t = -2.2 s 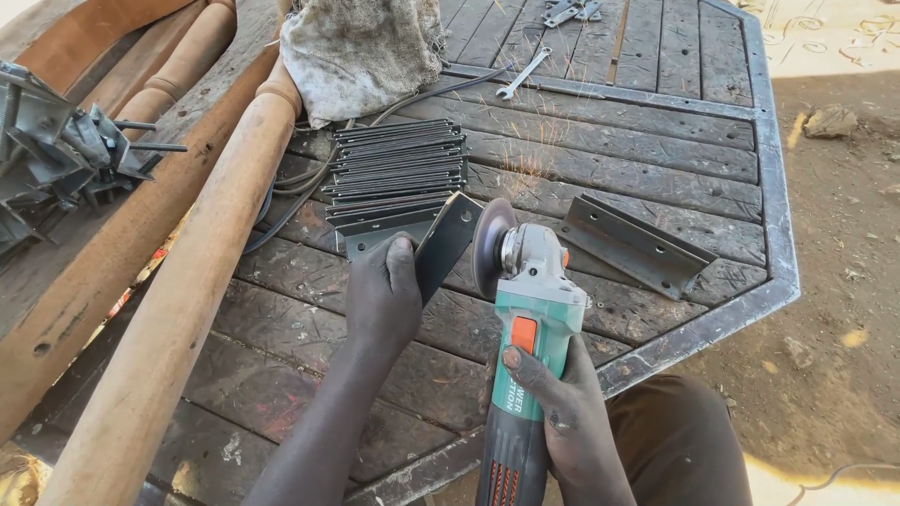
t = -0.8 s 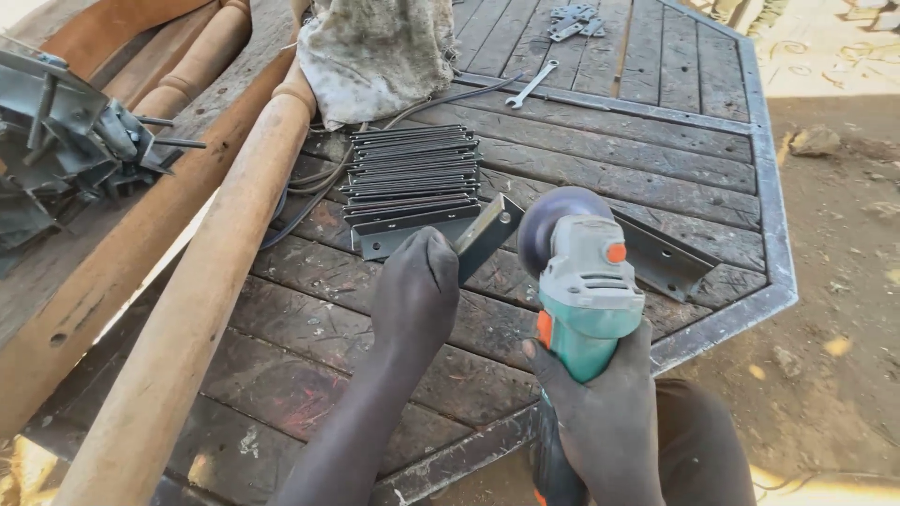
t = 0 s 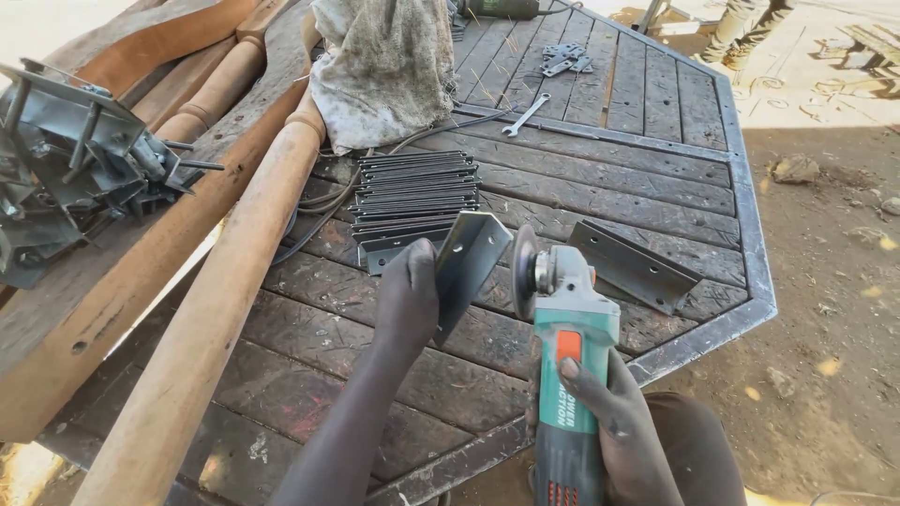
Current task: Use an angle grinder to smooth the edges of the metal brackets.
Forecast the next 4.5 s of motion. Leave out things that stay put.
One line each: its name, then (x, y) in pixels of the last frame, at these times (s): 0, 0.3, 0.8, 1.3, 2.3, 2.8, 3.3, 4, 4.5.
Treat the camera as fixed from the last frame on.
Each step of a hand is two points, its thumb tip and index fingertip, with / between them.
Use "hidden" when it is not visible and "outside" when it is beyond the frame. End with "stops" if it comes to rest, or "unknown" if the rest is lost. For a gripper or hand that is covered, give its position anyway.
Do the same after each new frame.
teal angle grinder: (574, 349) (584, 341) (576, 349) (560, 345) (561, 345) (582, 351) (595, 354) stops
metal angle bracket: (465, 274) (453, 253) (456, 265) (471, 281) (469, 281) (450, 269) (473, 279) (475, 270) (493, 282)
left hand: (420, 242)/(434, 279) (422, 233)/(461, 261) (459, 248)/(458, 257) (442, 245)/(475, 290) (448, 255)/(459, 298) (425, 245)/(446, 260) (453, 255)/(468, 278) (451, 250)/(454, 286) (467, 300)/(477, 280)
right hand: (561, 363)/(552, 355) (576, 358)/(567, 340) (577, 358)/(538, 351) (569, 355)/(529, 362) (559, 357)/(539, 358) (557, 368)/(573, 326) (550, 367)/(603, 331) (561, 365)/(598, 327) (558, 365)/(612, 330)

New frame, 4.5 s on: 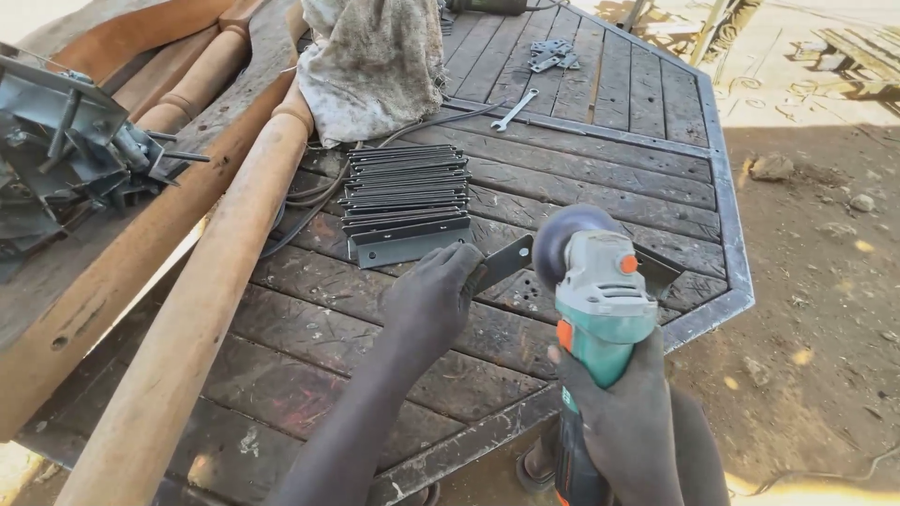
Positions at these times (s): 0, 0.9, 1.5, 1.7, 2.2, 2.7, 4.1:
teal angle grinder: (599, 340) (525, 352) (548, 345) (558, 348) (535, 353) (549, 351) (521, 364)
metal angle bracket: (491, 271) (401, 249) (385, 237) (389, 240) (398, 244) (367, 232) (383, 247)
left hand: (465, 289)/(474, 269) (357, 210)/(387, 208) (318, 210)/(357, 192) (363, 209)/(360, 208) (380, 214)/(352, 210) (323, 202)/(340, 197) (333, 211)/(362, 201)
right hand: (557, 351)/(609, 316) (490, 379)/(533, 325) (509, 363)/(548, 329) (521, 362)/(563, 322) (496, 376)/(550, 344) (547, 365)/(518, 352) (516, 377)/(496, 360)

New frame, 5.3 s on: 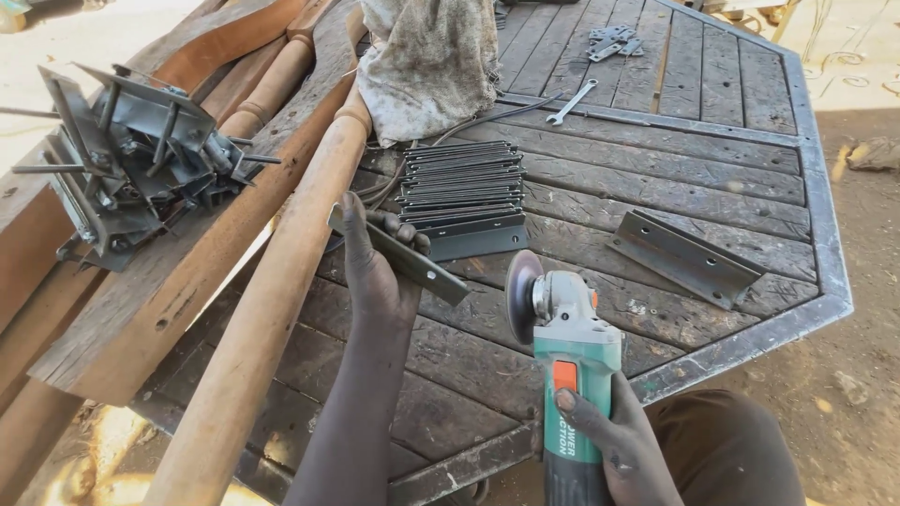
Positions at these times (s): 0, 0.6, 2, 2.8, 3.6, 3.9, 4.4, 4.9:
teal angle grinder: (574, 374) (552, 385) (549, 388) (795, 400) (869, 427) (870, 427) (848, 410) (786, 378)
metal angle bracket: (399, 256) (404, 258) (430, 275) (503, 283) (530, 248) stops
metal angle bracket: (686, 260) (686, 260) (686, 260) (686, 260) (677, 272) (647, 306) (636, 311) (635, 310)
left hand: (345, 202)/(376, 218) (346, 233)/(366, 221) (371, 243)/(380, 240) (451, 268)/(456, 263) (638, 269)/(664, 242) (663, 346)/(650, 266) (631, 334)/(616, 284) (634, 348)/(615, 306)
right hand: (560, 392)/(561, 357) (527, 418)/(546, 344) (531, 425)/(536, 351) (799, 404)/(774, 366) (887, 434)/(822, 401) (892, 427)/(828, 394) (858, 414)/(802, 387) (785, 383)/(735, 372)

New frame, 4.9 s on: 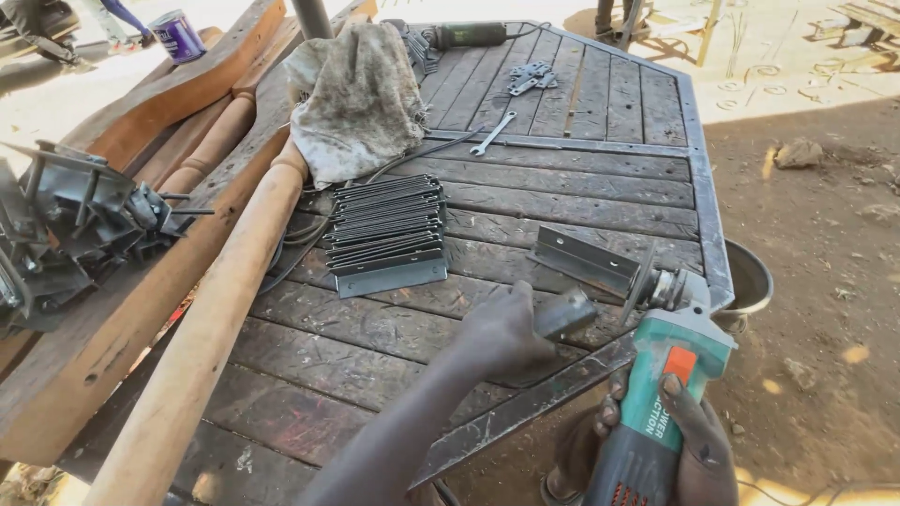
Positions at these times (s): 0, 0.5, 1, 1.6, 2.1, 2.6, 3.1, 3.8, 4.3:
teal angle grinder: (671, 372) (645, 374) (626, 369) (602, 362) (562, 381) (567, 388) (615, 341) (596, 346) (598, 350)
metal angle bracket: (541, 325) (511, 336) (494, 324) (494, 346) (476, 336) (472, 315) (488, 284) (508, 293) (501, 285)
left hand: (550, 359)/(534, 322) (494, 297)/(515, 324) (482, 284)/(505, 303) (494, 300)/(511, 331) (491, 299)/(518, 304) (466, 273)/(491, 283) (487, 297)/(487, 276) (500, 310)/(511, 297) (489, 299)/(500, 288)
right hand: (666, 378)/(634, 372) (610, 386)/(624, 375) (586, 381)/(624, 347) (561, 381)/(610, 344) (525, 408)/(573, 359) (529, 420)/(573, 359) (580, 345)/(612, 307) (559, 351)/(603, 313) (560, 351)/(601, 316)

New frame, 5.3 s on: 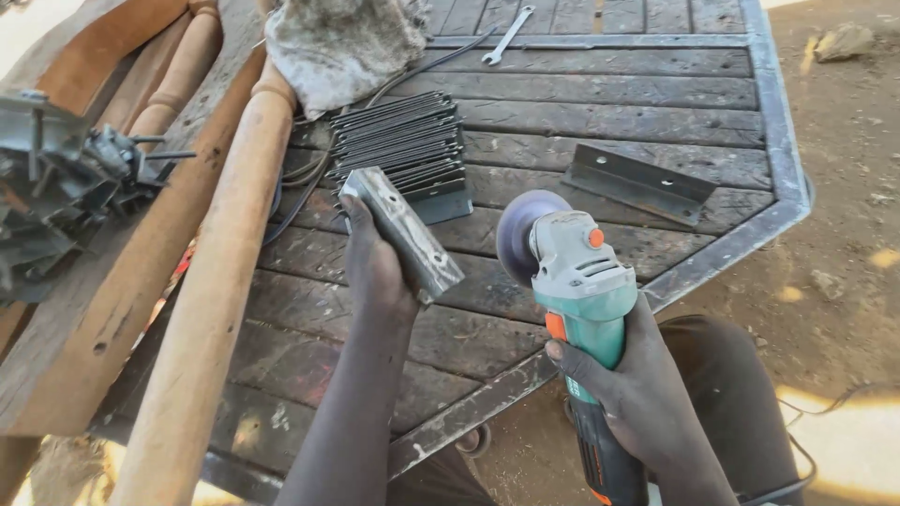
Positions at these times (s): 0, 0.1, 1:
teal angle grinder: (586, 323) (571, 330) (541, 346)
left hand: (344, 200)/(385, 197) (336, 198)/(391, 198) (355, 185)/(410, 184)
right hand: (551, 347)/(575, 290) (533, 357)/(565, 292) (508, 378)/(538, 321)

